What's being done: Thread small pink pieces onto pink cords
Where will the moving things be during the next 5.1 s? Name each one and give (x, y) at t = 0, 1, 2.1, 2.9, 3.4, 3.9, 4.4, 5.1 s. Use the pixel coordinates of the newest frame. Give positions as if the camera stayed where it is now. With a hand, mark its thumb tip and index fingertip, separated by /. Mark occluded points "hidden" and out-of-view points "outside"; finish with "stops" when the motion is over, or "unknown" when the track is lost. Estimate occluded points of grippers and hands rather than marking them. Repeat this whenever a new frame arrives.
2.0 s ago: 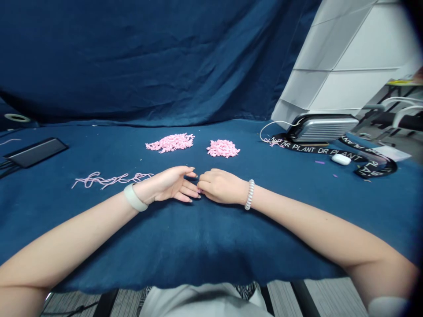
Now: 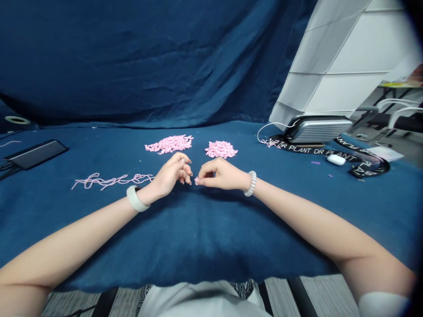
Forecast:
left hand: (187, 163)/(189, 164) (198, 178)/(195, 180) (194, 170)/(198, 176) (197, 174)/(199, 173) (198, 175)/(197, 178) (198, 176)/(196, 178) (199, 177)/(197, 180) (197, 176)/(195, 177)
right hand: (199, 184)/(200, 186) (200, 177)/(202, 179) (200, 174)/(201, 179) (201, 172)/(201, 176) (199, 176)/(201, 178) (200, 176)/(195, 174) (199, 175)/(198, 176) (200, 171)/(204, 174)

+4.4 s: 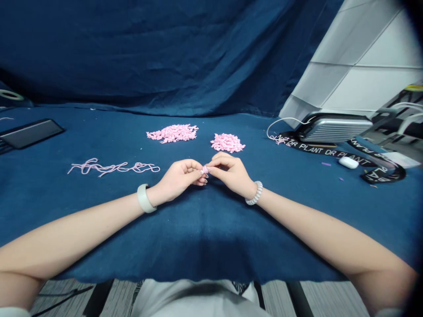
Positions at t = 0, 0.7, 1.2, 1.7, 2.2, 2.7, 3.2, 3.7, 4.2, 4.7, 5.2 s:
left hand: (207, 172)/(204, 174) (204, 170)/(201, 171) (204, 170)/(201, 171) (205, 171)/(202, 173) (204, 171)/(201, 173) (206, 171)/(206, 165) (203, 167)/(201, 170) (204, 168)/(203, 171) (204, 168)/(203, 170) (204, 168)/(206, 165) (203, 166)/(202, 173)

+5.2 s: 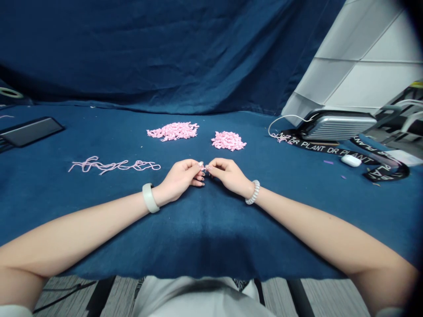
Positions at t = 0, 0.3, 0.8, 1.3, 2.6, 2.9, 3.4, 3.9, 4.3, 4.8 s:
left hand: (204, 164)/(203, 171) (200, 159)/(204, 167) (208, 170)/(205, 174) (205, 166)/(204, 169) (209, 168)/(208, 173) (204, 166)/(203, 164) (202, 172)/(200, 174) stops

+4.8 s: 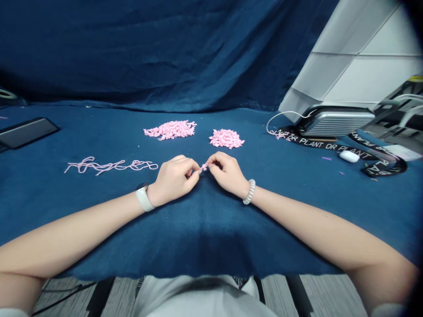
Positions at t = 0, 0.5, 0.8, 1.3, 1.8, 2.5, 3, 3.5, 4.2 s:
pink cord: (204, 166) (206, 165) (206, 164) (202, 166) (198, 167) (202, 174) (204, 165) (194, 168) (204, 179)
left hand: (198, 172)/(197, 174) (205, 169)/(203, 159) (201, 164)/(198, 173) (204, 166)/(199, 174) (186, 150)/(188, 158) (208, 179)/(206, 184) (201, 164)/(203, 172) (199, 157)/(202, 161) (204, 163)/(209, 166)
right hand: (212, 166)/(209, 169) (213, 163)/(211, 166) (216, 163)/(214, 167) (205, 168)/(202, 171) (207, 176)/(209, 183) (211, 168)/(212, 174) (214, 165)/(217, 167) (213, 161)/(210, 161) (203, 175)/(201, 176)

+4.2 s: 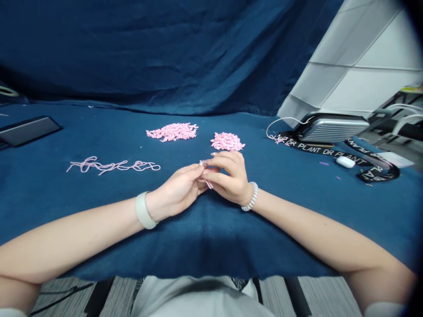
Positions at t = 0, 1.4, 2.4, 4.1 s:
pink cord: (208, 180) (218, 195) (214, 192) (218, 201)
left hand: (208, 165)/(212, 167) (212, 187)/(210, 190) (217, 193)/(222, 188) (216, 192)/(215, 193)
right hand: (206, 176)/(205, 177) (214, 187)/(216, 191) (212, 199)/(214, 177) (245, 193)/(244, 154)

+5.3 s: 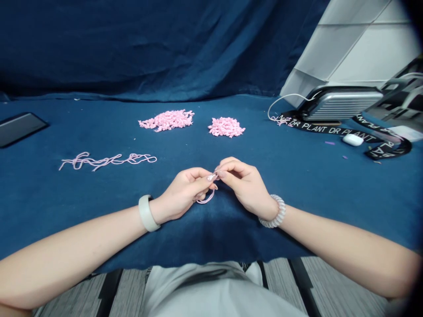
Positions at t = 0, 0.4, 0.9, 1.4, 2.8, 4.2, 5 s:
pink cord: (209, 193) (206, 197) (205, 198) (208, 196) (216, 184) (223, 181) (213, 180)
left hand: (216, 177)/(214, 183) (219, 184)/(215, 194) (218, 184)/(215, 195) (221, 180)/(216, 193) (211, 171)/(212, 182) (211, 174)/(210, 175) (208, 168)/(213, 171)
right hand: (218, 173)/(217, 176) (216, 179)/(215, 182) (214, 182)/(209, 183) (218, 172)/(219, 182) (215, 165)/(219, 175) (227, 154)/(230, 163) (216, 183)/(220, 197)

